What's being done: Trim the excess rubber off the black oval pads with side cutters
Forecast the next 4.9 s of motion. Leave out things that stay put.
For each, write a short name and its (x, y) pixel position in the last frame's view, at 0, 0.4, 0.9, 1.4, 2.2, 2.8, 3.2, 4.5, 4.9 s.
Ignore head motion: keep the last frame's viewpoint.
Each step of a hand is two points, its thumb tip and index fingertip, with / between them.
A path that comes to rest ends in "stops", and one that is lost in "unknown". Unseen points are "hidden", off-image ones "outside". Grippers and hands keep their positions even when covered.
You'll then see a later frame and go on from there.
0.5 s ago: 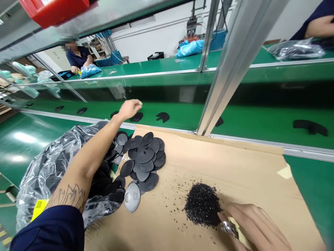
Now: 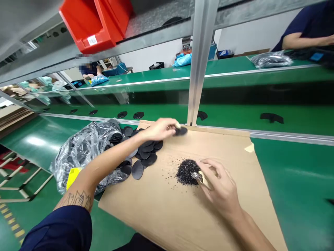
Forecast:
side cutters with cream handles: (201, 179) (197, 181) (207, 177) (217, 173) (206, 174) (204, 179) (201, 191) (197, 181) (198, 180)
curved black rubber piece: (180, 131) (185, 175) (192, 172) (193, 174) (188, 181) (187, 179) (185, 183) (182, 179) (182, 178)
black oval pad: hidden hidden (148, 128) (177, 157) (183, 174) (183, 175) (182, 183) (180, 179) (180, 178)
left hand: (172, 131)/(177, 131) (184, 180)/(187, 183) (154, 128)/(151, 125) (178, 153)/(175, 144) (184, 170)/(177, 167) (184, 174)/(183, 164) (185, 184)/(188, 175) stops
right hand: (201, 172)/(195, 161) (191, 179)/(190, 172) (198, 172)/(201, 175) (200, 169)/(207, 173) (189, 173)/(198, 177) (189, 176)/(192, 174) (191, 183)/(188, 183) (196, 176)/(190, 172) (202, 175)/(195, 174)

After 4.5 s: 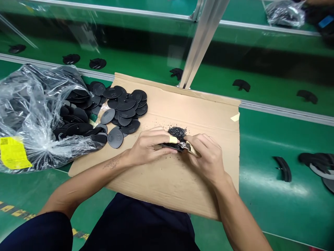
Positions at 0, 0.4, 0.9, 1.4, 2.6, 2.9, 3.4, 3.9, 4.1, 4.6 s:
side cutters with cream handles: (188, 147) (189, 146) (194, 146) (205, 149) (193, 146) (190, 141) (204, 148) (199, 146) (193, 147) (194, 146)
curved black rubber piece: (173, 146) (173, 145) (173, 143) (178, 144) (179, 145) (180, 146) (181, 142) (184, 38) (161, 49) (132, 58)
black oval pad: (172, 147) (172, 146) (172, 143) (178, 145) (178, 146) (180, 147) (181, 143) (184, 38) (161, 49) (132, 58)
curved black rubber piece: (176, 73) (176, 73) (176, 73) (176, 73) (176, 73) (176, 73) (176, 73) (176, 73) (176, 73) (185, 58)
left hand: (179, 152)/(179, 143) (180, 152)/(182, 142) (175, 143)/(176, 137) (167, 137)/(176, 138) (174, 144)/(179, 143) (171, 141)/(179, 139) (176, 132)/(183, 136) (151, 70)/(154, 70) (145, 60)/(145, 61) (165, 67)/(165, 68)
right hand: (188, 143)/(181, 139) (193, 141)/(186, 141) (184, 145)/(183, 141) (194, 143)/(188, 140) (200, 139)/(192, 141) (195, 137)/(188, 135) (190, 142)/(189, 143) (194, 141)/(191, 137) stops

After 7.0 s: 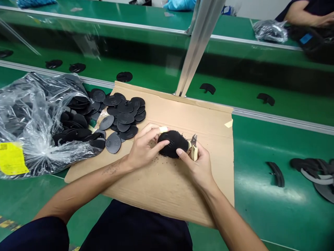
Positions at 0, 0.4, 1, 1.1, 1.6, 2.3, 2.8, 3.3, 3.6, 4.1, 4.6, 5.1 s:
side cutters with cream handles: (194, 148) (194, 150) (189, 161) (188, 161) (187, 162) (186, 162) (187, 163) (182, 151) (181, 153) (182, 150) (184, 155) (187, 151)
curved black rubber piece: (177, 143) (174, 144) (170, 152) (170, 152) (171, 155) (171, 156) (171, 156) (166, 148) (167, 150) (170, 151) (169, 147) (170, 150)
black oval pad: (171, 144) (172, 144) (169, 154) (169, 154) (171, 157) (171, 157) (170, 157) (166, 150) (166, 151) (169, 152) (168, 148) (170, 151)
left hand: (169, 140)/(170, 130) (169, 139)/(168, 126) (173, 156)/(178, 146) (173, 156)/(177, 147) (172, 158)/(179, 149) (172, 157)/(181, 148) (173, 160)/(179, 151) (171, 154)/(171, 146) (172, 157)/(171, 150) (174, 157)/(175, 149) (168, 148)/(170, 144) (165, 147)/(174, 145)
right hand: (176, 147)/(178, 140) (176, 147)/(178, 141) (177, 154)/(174, 153) (176, 155)/(173, 153) (176, 156)/(173, 155) (177, 157)/(173, 156) (177, 157)/(173, 157) (181, 148)/(174, 143) (179, 149)/(174, 145) (188, 148)/(181, 148) (179, 150)/(174, 150) (188, 147)/(180, 143)

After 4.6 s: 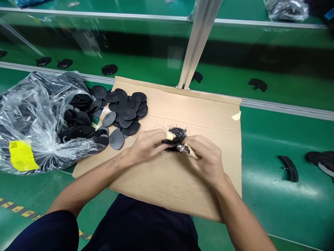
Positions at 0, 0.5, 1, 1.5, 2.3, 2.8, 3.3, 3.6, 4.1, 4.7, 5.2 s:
side cutters with cream handles: (188, 151) (192, 146) (188, 150) (191, 141) (195, 145) (186, 151) (184, 152) (191, 150) (200, 141) (204, 139) (200, 142)
curved black rubber piece: (172, 142) (174, 145) (175, 149) (175, 143) (170, 89) (169, 68) (139, 73) stops
black oval pad: (172, 143) (174, 147) (174, 151) (174, 143) (170, 89) (169, 68) (139, 73) stops
curved black rubber piece: (198, 77) (198, 77) (198, 77) (198, 77) (198, 77) (198, 77) (190, 103) (182, 126) (187, 138) (189, 141) (182, 139)
black oval pad: hidden hidden hidden hidden hidden hidden hidden hidden (129, 105) (178, 142) (175, 140)
left hand: (172, 143)/(174, 139) (168, 143)/(177, 140) (173, 149)/(179, 145) (172, 145)/(176, 139) (164, 85)/(165, 89) (176, 69)/(173, 68) (185, 66)/(182, 64) (173, 120)/(178, 116) (127, 96)/(129, 98) (167, 135)/(176, 139) (173, 136)/(174, 127)
right hand: (184, 145)/(178, 145) (193, 142)/(184, 138) (194, 141)/(185, 141) (194, 140)/(186, 135) (196, 139)/(190, 134) (193, 146)/(185, 143) (194, 147)/(185, 142) (194, 143)/(186, 133) (186, 136)/(189, 138) (188, 138)/(187, 137) (183, 138)/(184, 137)

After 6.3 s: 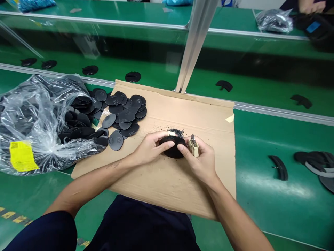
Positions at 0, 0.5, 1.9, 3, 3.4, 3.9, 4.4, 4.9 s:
side cutters with cream handles: (194, 146) (192, 143) (191, 153) (184, 147) (184, 149) (188, 143) (192, 156) (186, 146)
left hand: (176, 141)/(179, 137) (173, 142)/(179, 131) (172, 147)/(178, 137) (174, 150)/(175, 142) (176, 153)/(176, 145) (173, 143)/(173, 138) (162, 139)/(172, 139) (170, 146)/(174, 143)
right hand: (178, 141)/(182, 145) (176, 140)/(183, 145) (178, 147)/(176, 147) (186, 143)/(178, 138) (185, 144)/(179, 145) (187, 143)/(181, 141) (179, 150)/(177, 148) (189, 142)/(181, 139)

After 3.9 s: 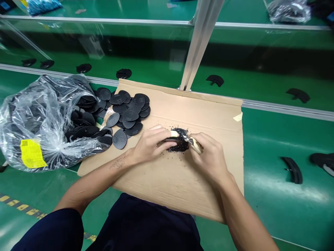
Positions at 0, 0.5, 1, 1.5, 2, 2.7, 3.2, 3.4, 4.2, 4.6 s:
side cutters with cream handles: (193, 143) (197, 157) (190, 146) (191, 146) (201, 141) (195, 147) (185, 151) (180, 154) (218, 146) (207, 142)
curved black rubber piece: (176, 142) (176, 147) (177, 147) (176, 145) (174, 139) (167, 99) (159, 82) (155, 77) stops
black oval pad: (175, 144) (175, 148) (176, 148) (176, 147) (174, 140) (167, 99) (159, 82) (155, 77) stops
curved black rubber piece: (215, 80) (215, 80) (215, 80) (215, 80) (215, 80) (215, 80) (215, 80) (215, 80) (230, 127) (201, 149)
left hand: (177, 143)/(177, 137) (166, 139)/(176, 139) (174, 146)/(179, 143) (175, 147)/(180, 141) (175, 141)/(175, 138) (171, 92)/(174, 93) (170, 82)/(165, 83) (191, 99)/(186, 101) (204, 118)/(205, 122) (145, 101)/(139, 95)
right hand: (192, 143)/(185, 140) (184, 150)/(181, 148) (193, 142)/(186, 139) (194, 143)/(186, 144) (194, 137)/(190, 135) (193, 141)/(190, 139) (189, 147)/(185, 146) (186, 150)/(183, 150) (214, 137)/(221, 124) (192, 136)/(195, 141)

